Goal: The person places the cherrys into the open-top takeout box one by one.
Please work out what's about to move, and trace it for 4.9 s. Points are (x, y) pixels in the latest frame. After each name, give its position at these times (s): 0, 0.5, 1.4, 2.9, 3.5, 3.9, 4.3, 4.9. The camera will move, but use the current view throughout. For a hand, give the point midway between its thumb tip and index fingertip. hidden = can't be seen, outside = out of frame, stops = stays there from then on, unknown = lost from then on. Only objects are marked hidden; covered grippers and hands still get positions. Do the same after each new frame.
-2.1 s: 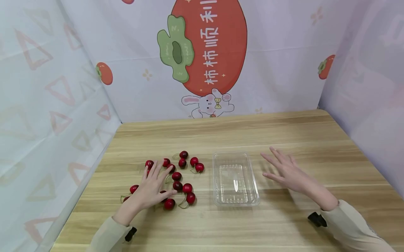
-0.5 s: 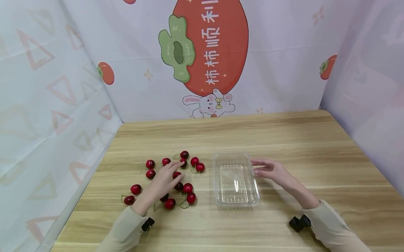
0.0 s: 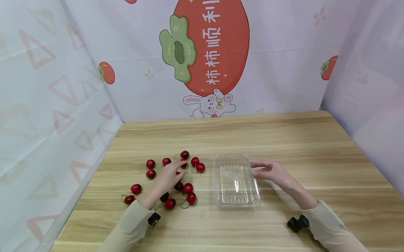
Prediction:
pair of red cherries: (198, 165) (198, 165) (198, 165) (200, 160) (207, 157) (216, 161) (221, 165) (221, 166)
left hand: (187, 167) (190, 168) (192, 167) (194, 165) (199, 162) (208, 164) (212, 167) (214, 167)

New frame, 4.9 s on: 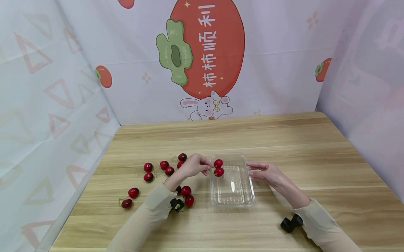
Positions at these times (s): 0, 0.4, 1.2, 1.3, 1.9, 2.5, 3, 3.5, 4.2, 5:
left hand: (211, 169) (213, 167) (215, 165) (215, 165) (209, 162) (200, 159) (186, 157) (177, 155) (173, 156) (174, 157)

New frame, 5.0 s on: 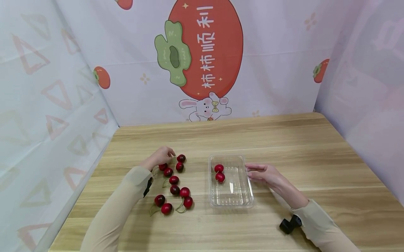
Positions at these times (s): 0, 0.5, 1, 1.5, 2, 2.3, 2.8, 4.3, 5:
pair of red cherries: (181, 163) (181, 163) (179, 164) (179, 164) (182, 164) (183, 162) (187, 160) (206, 158) (216, 163)
left hand: (172, 158) (173, 158) (173, 159) (172, 157) (175, 154) (176, 153) (178, 150) (196, 148) (208, 153)

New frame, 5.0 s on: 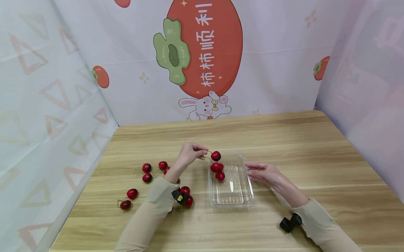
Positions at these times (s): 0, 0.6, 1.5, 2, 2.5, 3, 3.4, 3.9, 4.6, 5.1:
pair of red cherries: (216, 162) (222, 165) (226, 167) (226, 168) (228, 171) stops
left hand: (208, 152) (214, 155) (220, 158) (220, 160) (220, 159) (215, 158) (210, 158) (200, 160) (185, 163) (173, 167)

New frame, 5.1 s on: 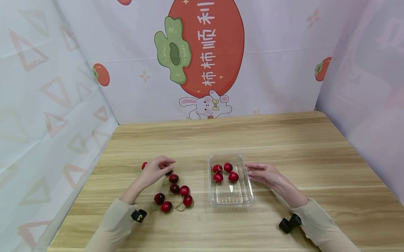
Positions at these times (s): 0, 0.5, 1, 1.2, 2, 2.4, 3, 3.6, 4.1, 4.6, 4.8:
pair of red cherries: (169, 172) (169, 172) (169, 172) (169, 172) (169, 172) (169, 172) (166, 167) (167, 167) (170, 164) (177, 162) (180, 161)
left hand: (173, 166) (163, 169) (158, 171) (156, 171) (155, 172) (157, 172) (157, 172) (158, 168) (162, 165) (169, 163) (172, 162)

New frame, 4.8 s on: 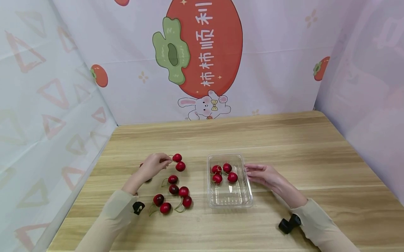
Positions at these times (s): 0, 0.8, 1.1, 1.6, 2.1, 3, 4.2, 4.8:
pair of red cherries: (179, 162) (195, 158) (203, 157) (215, 160) (225, 163) (234, 169) (235, 174) (235, 174)
left hand: (170, 163) (187, 158) (195, 158) (208, 158) (218, 162) (229, 167) (231, 170) (226, 167)

